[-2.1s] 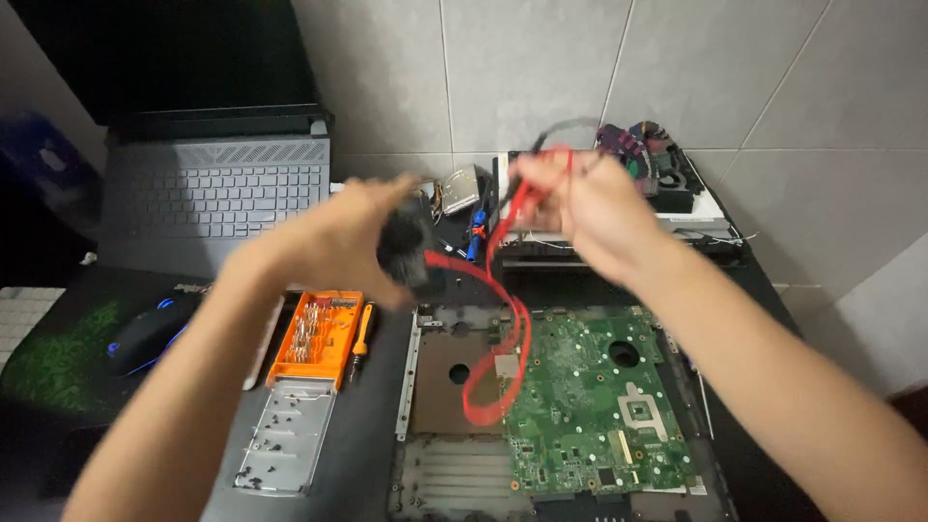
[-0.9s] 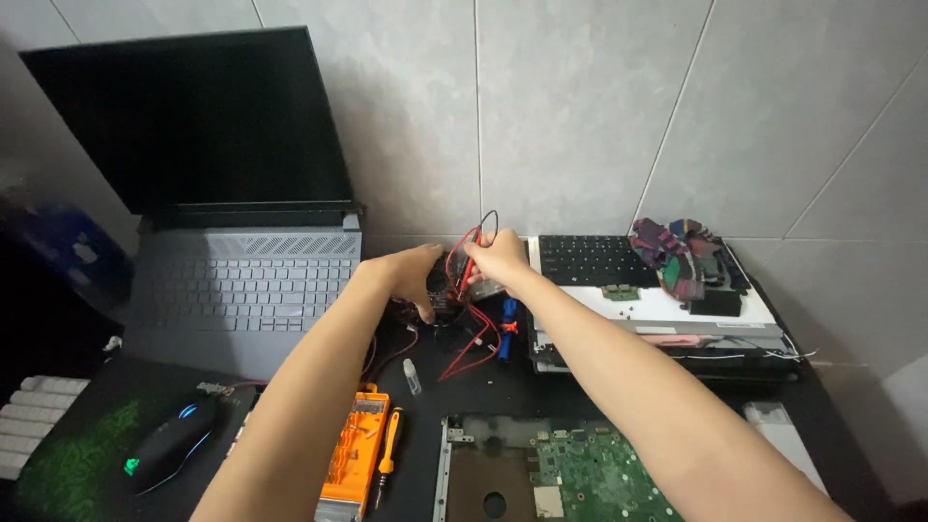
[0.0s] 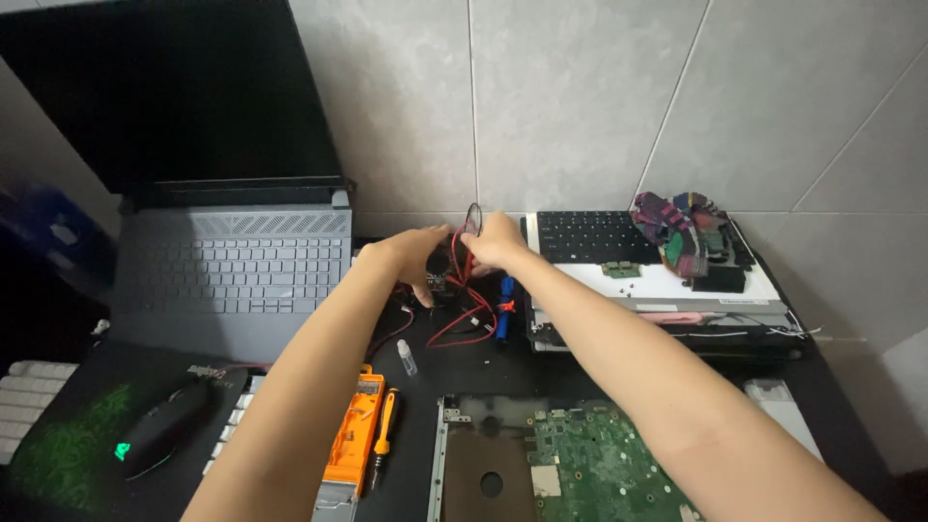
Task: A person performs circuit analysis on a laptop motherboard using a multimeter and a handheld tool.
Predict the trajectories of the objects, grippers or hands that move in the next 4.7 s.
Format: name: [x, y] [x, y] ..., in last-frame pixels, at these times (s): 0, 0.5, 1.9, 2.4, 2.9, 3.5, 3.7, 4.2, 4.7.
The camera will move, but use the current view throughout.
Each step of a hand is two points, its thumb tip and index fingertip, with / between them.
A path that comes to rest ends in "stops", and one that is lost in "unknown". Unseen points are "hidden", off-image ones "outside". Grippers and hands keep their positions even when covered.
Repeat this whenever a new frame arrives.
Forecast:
white cleaning brush: [779, 413] [779, 413] [779, 413] [779, 413] [779, 413] [779, 413] [779, 413] [779, 413] [811, 430]
left hand: [429, 312]/[446, 221] [404, 275]/[434, 218] [442, 405]/[458, 374] [522, 489]/[528, 457] outside/[603, 520] outside/[580, 508] outside/[578, 507] outside/[576, 502] outside/[565, 507]
right hand: [462, 236]/[479, 244] [501, 223]/[501, 215] [535, 281]/[517, 277] [773, 442]/[757, 409] [760, 474]/[766, 454] [764, 470]/[769, 452] [758, 468]/[764, 437] [808, 441]/[813, 426] [812, 458]/[834, 392]

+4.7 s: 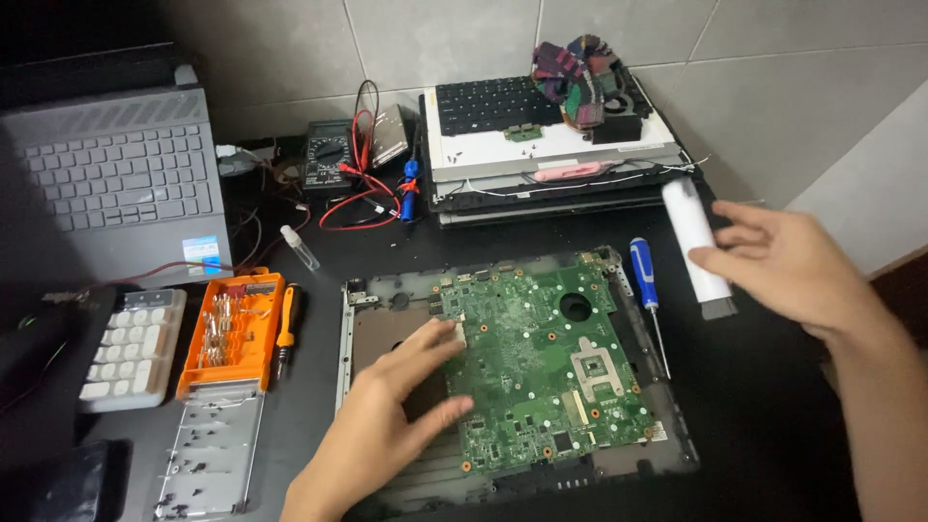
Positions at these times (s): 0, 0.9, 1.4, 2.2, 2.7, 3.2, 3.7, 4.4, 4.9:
white cleaning brush: [697, 246] [448, 306] [459, 275] [417, 269] [427, 255] [475, 242] [523, 244] [572, 233] [610, 207]
left hand: [470, 406]/[465, 346] [469, 328]/[467, 306] [475, 302]/[470, 280] [432, 291]/[423, 274] [445, 282]/[441, 239] [489, 271]/[483, 237] [525, 279]/[512, 254] [572, 264]/[571, 234] [593, 244]/[598, 211]
right hand: [692, 260]/[715, 202] [512, 409]/[511, 388] [512, 409]/[513, 391] stops

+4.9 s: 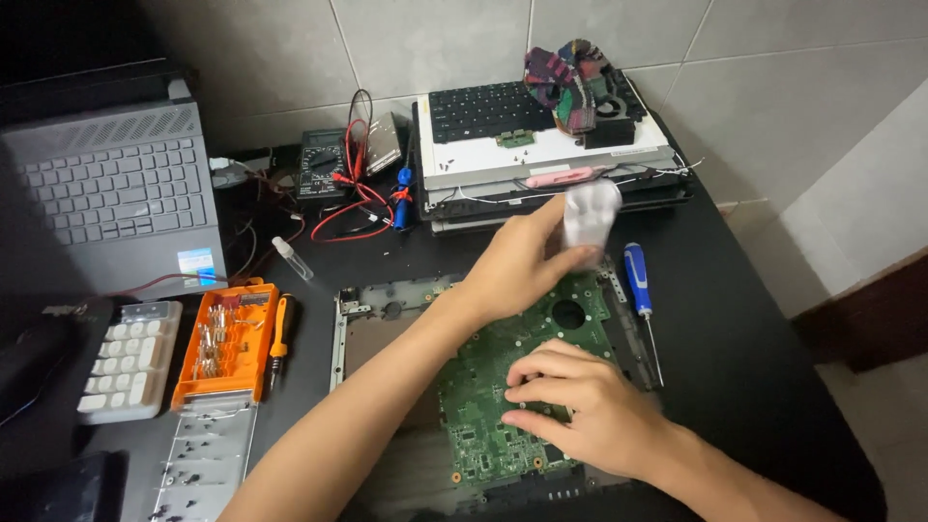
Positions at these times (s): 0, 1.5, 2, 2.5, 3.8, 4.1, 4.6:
white cleaning brush: [587, 225] [626, 374] [650, 397] [591, 378] [463, 439] [458, 430] [452, 402]
left hand: [586, 253]/[591, 219] [626, 414]/[625, 381] [646, 444]/[651, 415] [597, 429]/[605, 405] [481, 486]/[479, 465] [477, 476]/[472, 458] [469, 442]/[471, 423]
right hand: [506, 419]/[510, 405] [586, 331]/[583, 306] [586, 325]/[583, 312] [585, 327]/[582, 311] [551, 384]/[539, 350] stops

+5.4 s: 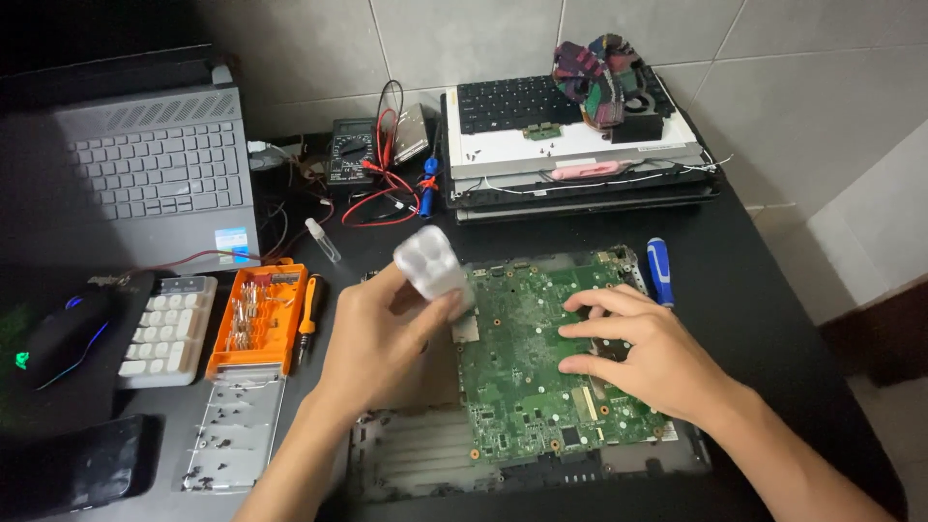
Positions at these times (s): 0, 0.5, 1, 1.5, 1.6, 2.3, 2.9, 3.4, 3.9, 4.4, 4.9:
white cleaning brush: [436, 273] [441, 243] [443, 228] [495, 227] [500, 224] [552, 228] [611, 223] [617, 220] [628, 259] [659, 349] [624, 334]
left hand: [461, 300]/[446, 283] [457, 270]/[452, 254] [456, 253]/[447, 246] [506, 256]/[497, 245] [513, 251]/[506, 239] [562, 257]/[553, 245] [613, 252]/[608, 238] [623, 247]/[620, 225] [636, 293]/[633, 266] [660, 388]/[646, 370] [630, 372]/[648, 329]
right hand: [564, 361]/[564, 335] [567, 369]/[556, 334] [565, 369]/[556, 334] [564, 366]/[557, 342] [564, 367]/[557, 342] [566, 369]/[564, 373] [562, 394]/[571, 381] [565, 386]/[567, 377] [635, 284]/[628, 273] [626, 316]/[609, 287] [625, 306]/[607, 285]

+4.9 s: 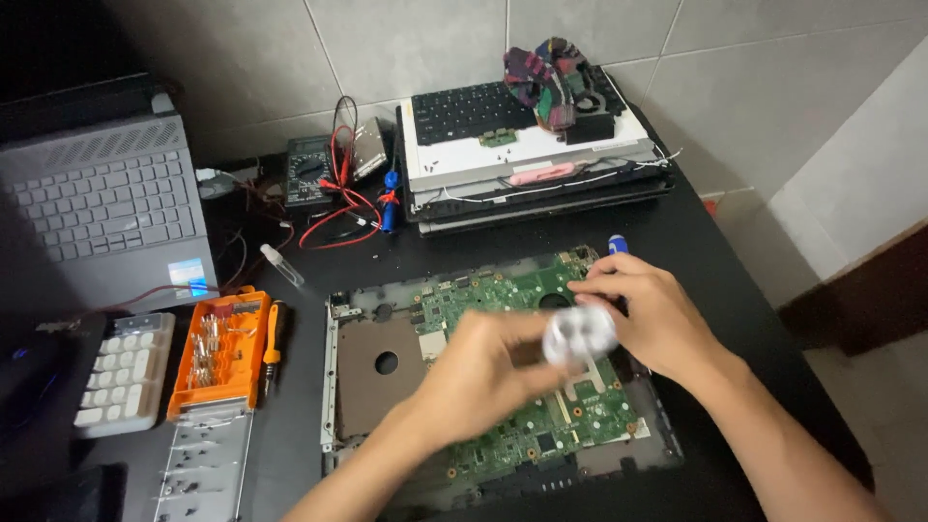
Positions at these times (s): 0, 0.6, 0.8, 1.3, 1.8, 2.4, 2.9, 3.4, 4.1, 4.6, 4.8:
white cleaning brush: [577, 339] [576, 388] [557, 381] [499, 402] [457, 409] [436, 414] [425, 406] [400, 338] [398, 275] [386, 260] [393, 258]
left hand: [585, 378]/[600, 333] [587, 438]/[599, 400] [566, 403]/[573, 354] [519, 431]/[529, 390] [478, 437]/[480, 410] [447, 428]/[452, 396] [430, 423]/[437, 376] [418, 365]/[413, 350] [416, 299]/[410, 291] [402, 277]/[402, 271] [412, 278]/[413, 259]
right hand: [587, 306]/[569, 286] [585, 301]/[571, 287] [584, 301]/[571, 286] [583, 304]/[571, 288] [517, 387]/[495, 359] stops

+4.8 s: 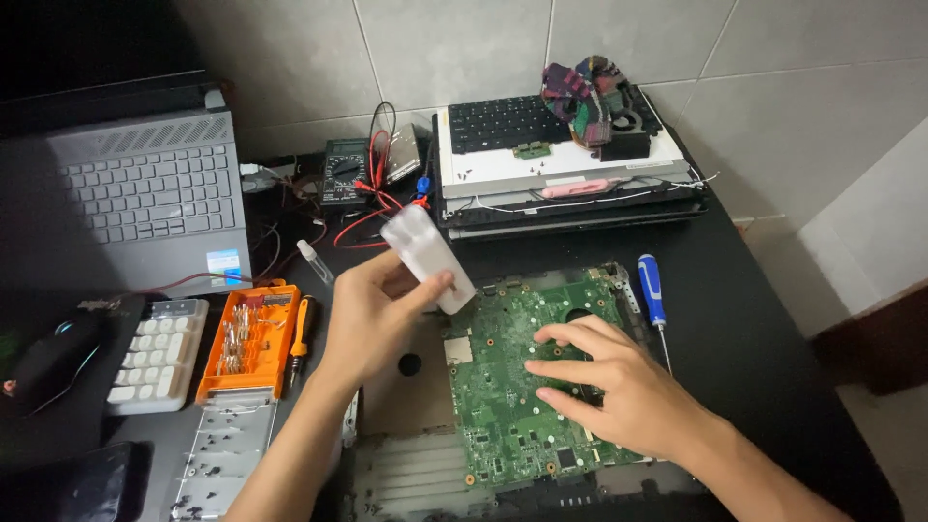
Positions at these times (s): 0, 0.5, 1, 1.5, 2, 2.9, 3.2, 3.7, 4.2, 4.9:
white cleaning brush: [429, 260] [466, 253] [488, 243] [514, 248] [514, 256] [483, 324] [468, 351] [451, 374] [489, 407] [565, 430]
left hand: [447, 280]/[448, 262] [480, 273]/[473, 275] [491, 270]/[488, 265] [520, 270]/[507, 273] [525, 285]/[525, 275] [494, 363]/[503, 334] [483, 395]/[487, 380] [470, 408]/[467, 392] [507, 445]/[512, 417] [580, 482]/[595, 438]
right hand: [545, 394]/[523, 369] [544, 393]/[524, 369] [545, 394]/[525, 370] [544, 394]/[527, 368] [547, 389]/[536, 355] [555, 368]/[546, 344] [553, 373]/[547, 346] stops

